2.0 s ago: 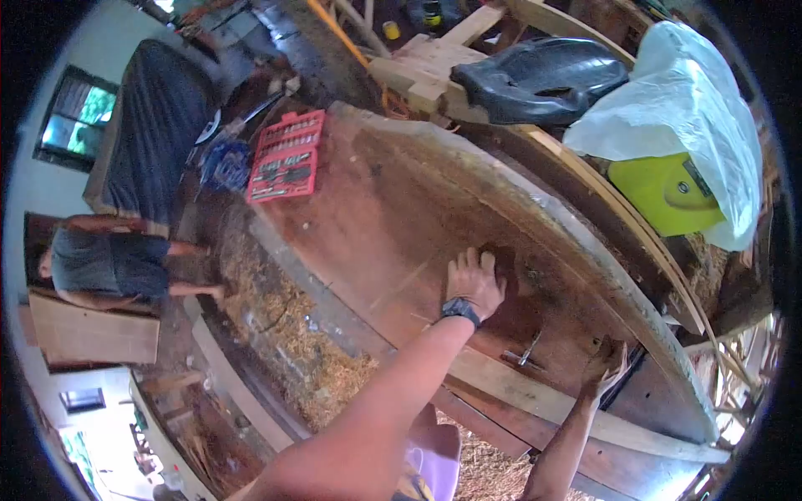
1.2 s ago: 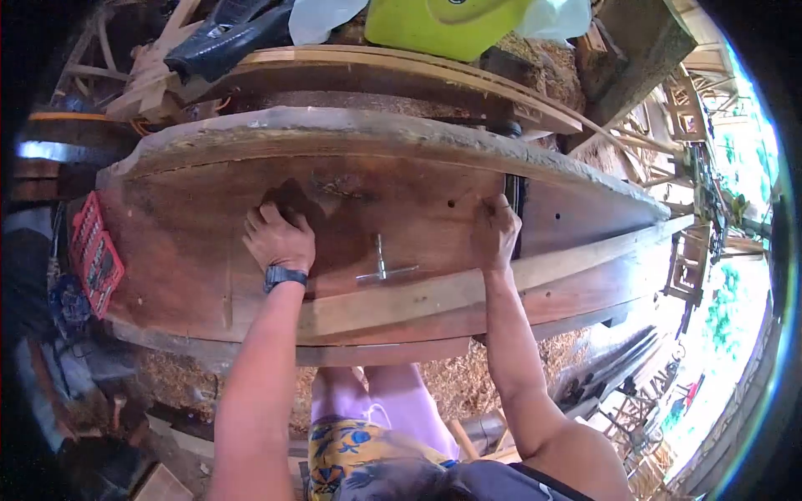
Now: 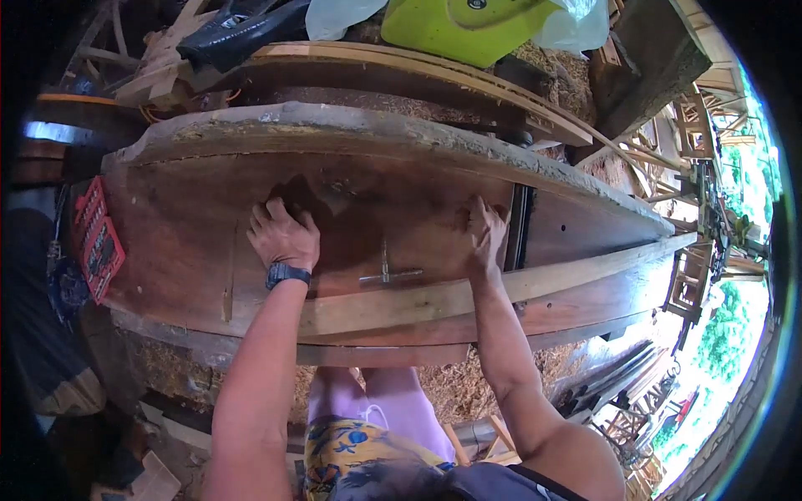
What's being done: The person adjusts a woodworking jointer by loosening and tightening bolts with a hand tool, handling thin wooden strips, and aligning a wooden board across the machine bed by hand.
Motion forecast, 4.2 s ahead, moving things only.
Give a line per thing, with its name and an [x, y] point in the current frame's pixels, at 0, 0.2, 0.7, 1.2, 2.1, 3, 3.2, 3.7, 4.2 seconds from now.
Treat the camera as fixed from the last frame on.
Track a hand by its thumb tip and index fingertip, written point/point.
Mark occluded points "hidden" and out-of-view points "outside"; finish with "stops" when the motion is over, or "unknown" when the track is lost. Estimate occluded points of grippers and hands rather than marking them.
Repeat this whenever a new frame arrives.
thin wooden stick: [474, 218] [476, 219] [486, 221] [481, 216] [487, 215] [486, 227] [486, 234] [505, 242] [476, 221]
right hand: [469, 224]/[477, 194] [469, 222]/[480, 195] [479, 208]/[481, 209] [473, 206]/[476, 204] [473, 206]/[478, 204] [482, 216]/[487, 220] [485, 220]/[482, 224] [502, 226]/[498, 227] [470, 216]/[471, 207]

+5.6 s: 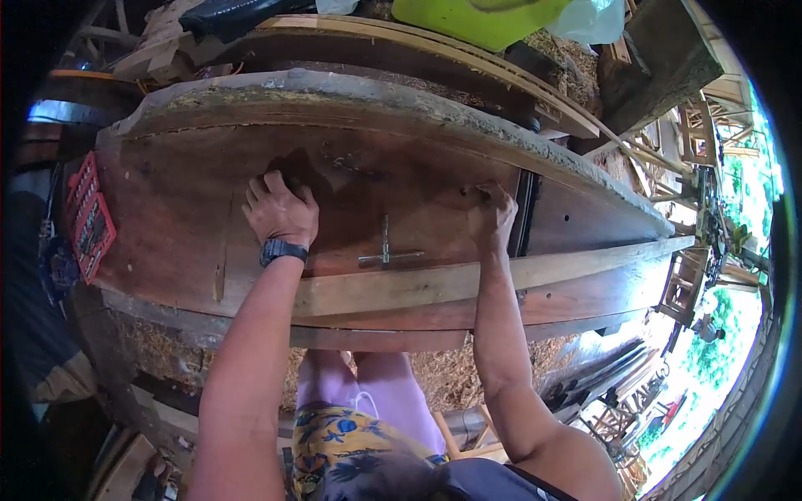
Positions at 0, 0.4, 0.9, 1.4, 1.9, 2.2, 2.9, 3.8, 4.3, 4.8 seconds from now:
thin wooden stick: [480, 197] [473, 199] [473, 199] [477, 195] [477, 197] [474, 200] [511, 207] [455, 413] outside outside
left hand: [297, 185]/[273, 171] [299, 183]/[273, 173] [298, 184]/[272, 174] [299, 186]/[273, 174] [298, 184]/[273, 174] [301, 184]/[274, 171] [298, 183]/[273, 172] [344, 342]/[382, 325] outside outside
right hand: [472, 189]/[476, 186] [470, 200]/[469, 187] [471, 203]/[469, 191] [477, 200]/[476, 189] [470, 200]/[468, 187] [466, 199]/[466, 188] [497, 204]/[492, 202] [450, 415]/[444, 404] outside outside

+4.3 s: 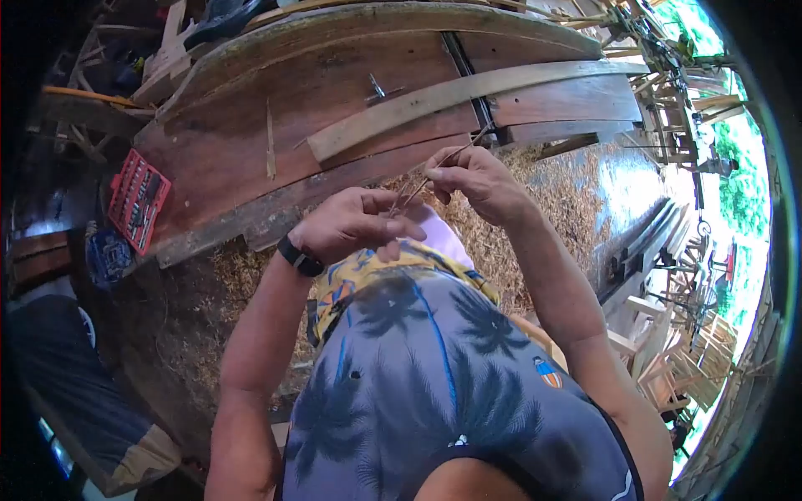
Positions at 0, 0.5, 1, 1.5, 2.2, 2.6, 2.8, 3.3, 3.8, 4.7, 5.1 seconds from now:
thin wooden stick: [437, 170] [416, 198] [415, 197] [412, 191] [459, 109] [455, 50] [439, 51] [433, 50] hidden hidden hidden
left hand: [400, 223]/[421, 210] [380, 237]/[414, 225] [377, 232]/[410, 223] [378, 223]/[411, 214] [353, 138]/[366, 126] [300, 89]/[295, 90] [308, 86]/[301, 87] [309, 80]/[302, 82] [318, 82]/[310, 85] stops
right hand: [430, 173]/[427, 178] [416, 195]/[416, 203] [416, 193]/[414, 198] [415, 185]/[412, 191] [461, 101]/[459, 107] [451, 48]/[450, 51] [432, 49]/[432, 46] [429, 51]/[426, 47] [434, 42]/[443, 36] [292, 84]/[273, 84] [290, 84]/[272, 82]

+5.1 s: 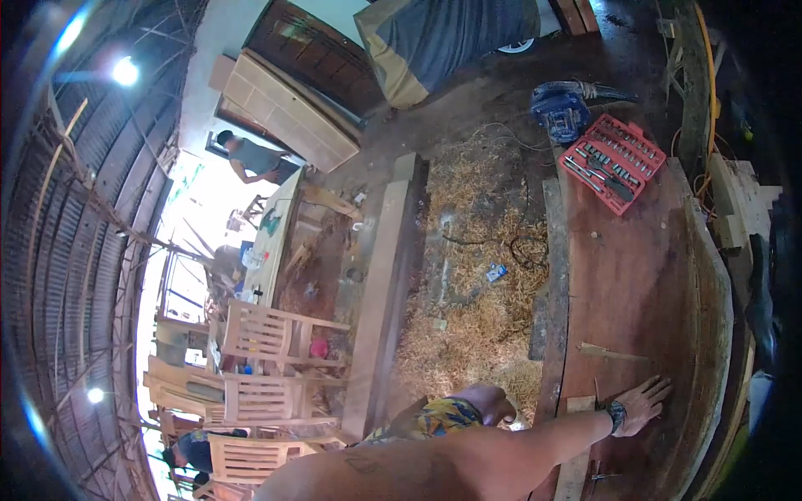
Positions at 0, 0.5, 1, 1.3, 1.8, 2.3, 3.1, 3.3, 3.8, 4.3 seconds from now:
right hand: [647, 401]/[664, 376] [647, 400]/[664, 376] [646, 399]/[664, 372] [646, 400]/[664, 374] [652, 404]/[669, 377] [648, 402]/[665, 372] [647, 410]/[664, 383] [647, 414]/[665, 387] [646, 410]/[663, 389] [642, 411]/[659, 398]

